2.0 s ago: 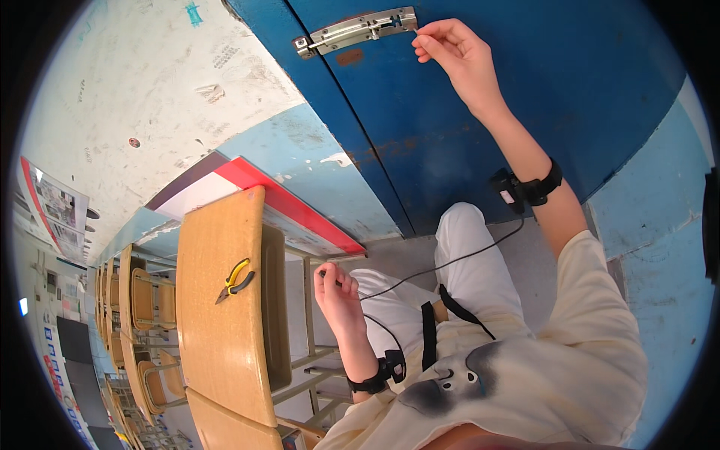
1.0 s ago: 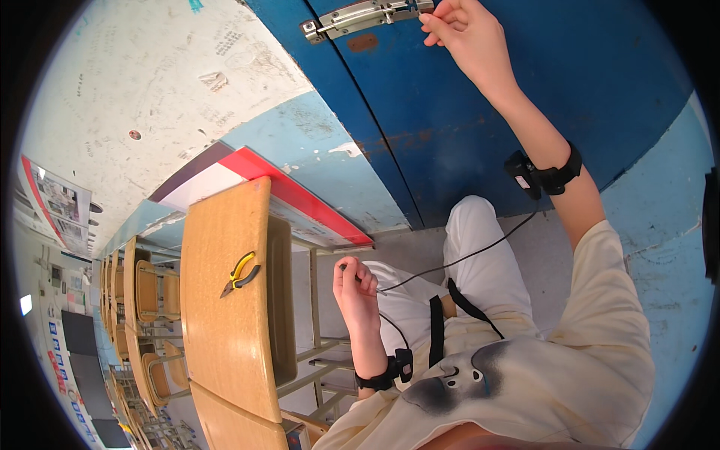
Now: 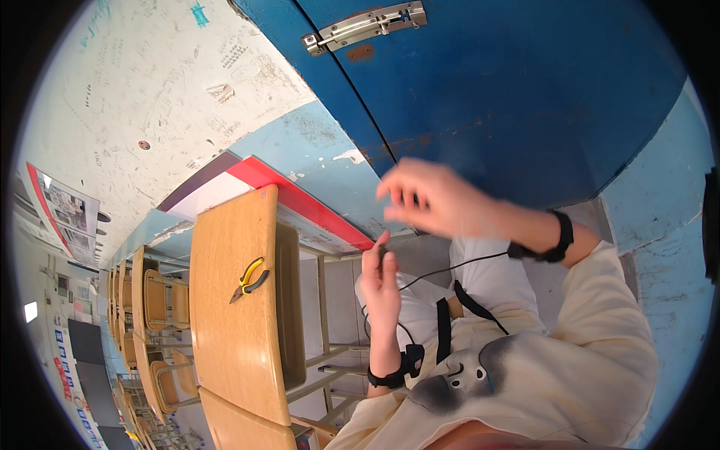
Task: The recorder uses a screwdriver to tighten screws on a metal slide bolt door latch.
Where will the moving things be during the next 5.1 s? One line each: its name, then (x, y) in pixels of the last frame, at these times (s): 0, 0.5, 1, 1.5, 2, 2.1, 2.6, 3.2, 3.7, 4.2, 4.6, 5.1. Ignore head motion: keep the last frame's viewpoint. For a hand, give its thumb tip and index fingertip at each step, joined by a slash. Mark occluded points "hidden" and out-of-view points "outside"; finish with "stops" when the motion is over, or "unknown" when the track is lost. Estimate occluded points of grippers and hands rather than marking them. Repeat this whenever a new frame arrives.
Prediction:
small black-handled screwdriver: (381, 253) (435, 141) (450, 39) (452, 43) (456, 42) (459, 40) (442, 52) (450, 45) (454, 49) (446, 48) (436, 43) (444, 43)
left hand: (390, 254)/(383, 234) (400, 227)/(378, 194) (339, 257)/(337, 247) (342, 280)/(339, 268) stops
right hand: (393, 214)/(392, 201) (457, 154)/(460, 145) (467, 59)/(471, 47) (470, 61)/(474, 49) (476, 60)/(478, 50) (477, 57)/(480, 47) (452, 76)/(459, 67) (460, 64)/(469, 54) (463, 62)/(469, 55) (453, 42)/(430, 58) (439, 44)/(433, 67) (443, 45)/(442, 68)

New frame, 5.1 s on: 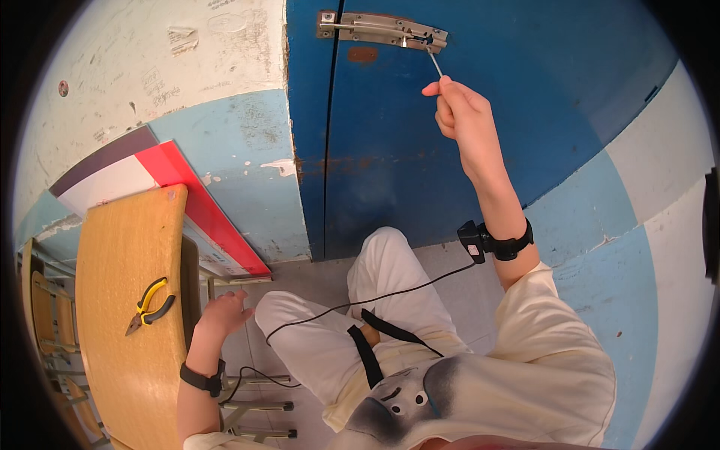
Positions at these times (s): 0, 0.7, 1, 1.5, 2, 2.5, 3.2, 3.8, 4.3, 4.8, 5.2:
small black-handled screwdriver: (442, 77) (444, 78) (433, 84) (437, 73) (432, 70) (428, 80) (411, 87) (420, 92) (430, 86) stops
left hand: (251, 313)/(241, 297) (250, 314)/(241, 298) (252, 313)/(241, 297) (253, 314)/(241, 298) (250, 313)/(240, 296) (283, 283)/(277, 269) (418, 112)/(404, 118) (413, 104)/(434, 122) (418, 93)/(445, 103) (423, 95)/(443, 108) (429, 87)/(450, 107)
right hand: (442, 78)/(427, 98) (451, 74)/(447, 82) (436, 77)/(413, 90) (442, 68)/(444, 81) (438, 69)/(446, 83) (430, 77)/(419, 83) (411, 69)/(391, 78) (422, 74)/(404, 89) (436, 78)/(425, 101) (434, 83)/(428, 102) (440, 81)/(436, 94)

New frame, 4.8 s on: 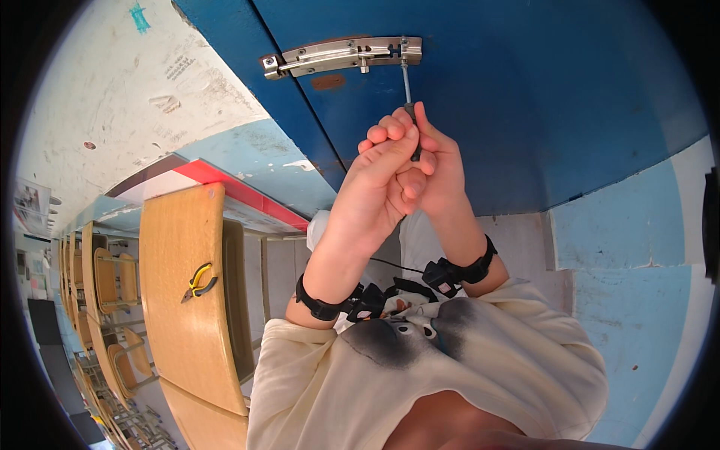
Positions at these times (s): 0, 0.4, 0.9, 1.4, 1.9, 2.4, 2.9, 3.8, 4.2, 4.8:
small black-handled screwdriver: (409, 108) (411, 109) (416, 106) (411, 103) (412, 105) (413, 103) (415, 105) (456, 61) (456, 60) (434, 106)
left hand: (400, 125)/(426, 140) (403, 118)/(433, 139) (403, 121)/(441, 135) (401, 113)/(434, 136) (405, 115)/(435, 138) (409, 113)/(439, 136) (410, 111)/(444, 144) (326, 53)/(362, 67) (328, 55)/(363, 68) (340, 72)/(370, 72)
right hand: (424, 100)/(409, 131) (431, 97)/(415, 124) (433, 94)/(405, 117) (428, 96)/(402, 110) (424, 94)/(395, 114) (429, 95)/(403, 111) (430, 91)/(405, 107) (420, 58)/(426, 57) (420, 53)/(425, 58) (449, 95)/(420, 94)

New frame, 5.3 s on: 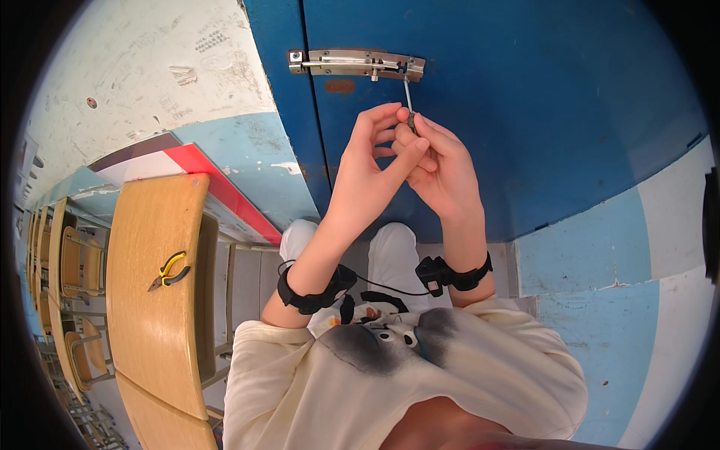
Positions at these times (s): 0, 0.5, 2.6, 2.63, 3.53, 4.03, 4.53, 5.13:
left hand: (415, 139)/(400, 109) (426, 158)/(406, 109) (352, 70)/(351, 61) stops

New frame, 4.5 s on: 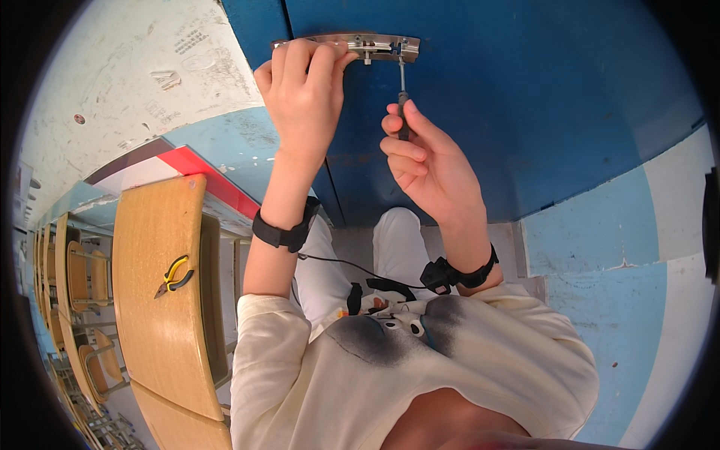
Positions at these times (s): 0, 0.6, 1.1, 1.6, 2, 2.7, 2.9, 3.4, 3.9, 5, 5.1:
right hand: (412, 105)/(390, 110) (417, 100)/(399, 98) (415, 100)/(392, 107) (419, 102)/(405, 111) (421, 98)/(415, 101) (426, 94)/(408, 88) (419, 99)/(395, 99) (420, 96)/(398, 99) (412, 104)/(394, 109) stops

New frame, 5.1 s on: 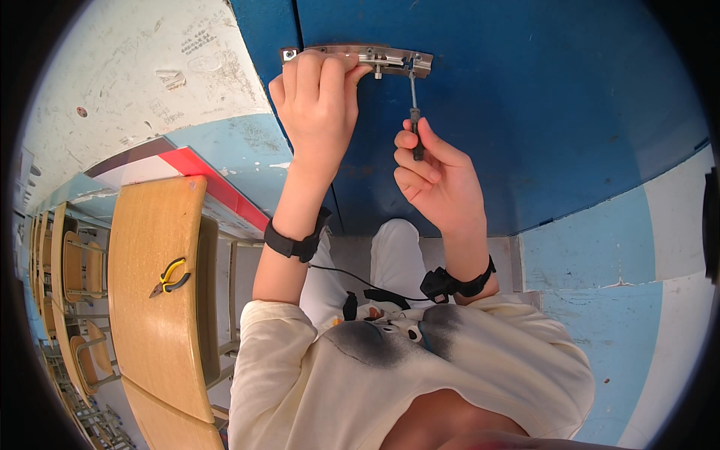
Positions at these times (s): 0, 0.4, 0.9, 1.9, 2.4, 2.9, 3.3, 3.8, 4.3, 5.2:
small black-handled screwdriver: (415, 116) (418, 115) (417, 115) (417, 110) (421, 119) (424, 99) (427, 100) (431, 85) (420, 90) (425, 92)
left hand: (362, 64)/(349, 61) (363, 65)/(350, 60) (363, 65)/(350, 61) (360, 66)/(353, 59) (359, 67)/(352, 59) (358, 66)/(351, 58) (366, 65)/(352, 60) (366, 64)/(351, 59) (362, 68)/(351, 61) (437, 129)/(417, 118)
right hand: (424, 121)/(408, 126) (429, 122)/(414, 123) (427, 106)/(412, 122) (427, 106)/(422, 126) (432, 114)/(409, 129) (433, 99)/(414, 109) (439, 101)/(418, 112) (449, 89)/(440, 90) (433, 88)/(406, 89) (443, 84)/(417, 85)

